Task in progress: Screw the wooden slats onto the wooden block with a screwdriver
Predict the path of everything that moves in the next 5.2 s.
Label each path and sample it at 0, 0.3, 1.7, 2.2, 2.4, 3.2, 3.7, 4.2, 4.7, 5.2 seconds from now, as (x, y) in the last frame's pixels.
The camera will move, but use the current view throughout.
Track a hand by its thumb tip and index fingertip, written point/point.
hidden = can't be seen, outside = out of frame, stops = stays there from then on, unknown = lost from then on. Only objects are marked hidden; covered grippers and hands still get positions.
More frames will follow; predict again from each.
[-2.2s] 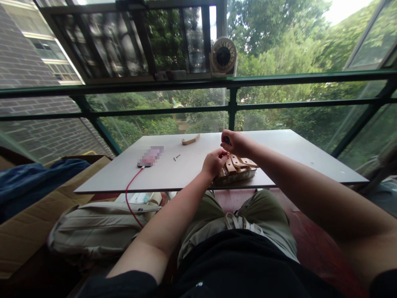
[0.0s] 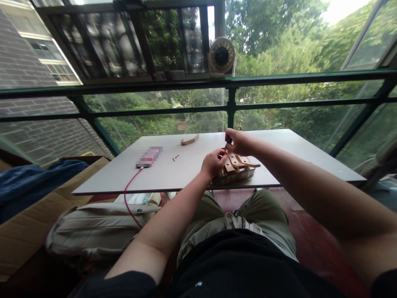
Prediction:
black-handled screwdriver: (228, 142) (228, 142) (222, 142) (221, 143) (220, 143) (220, 146) (225, 146) (222, 145) stops
right hand: (229, 145)/(226, 141) (229, 146)/(227, 141) (222, 144)/(218, 136) (222, 146)/(218, 140) (220, 147)/(218, 141) (219, 149)/(220, 145) (223, 151)/(223, 149) (221, 140)/(216, 139) (218, 141)/(217, 139) (223, 143)/(215, 140)

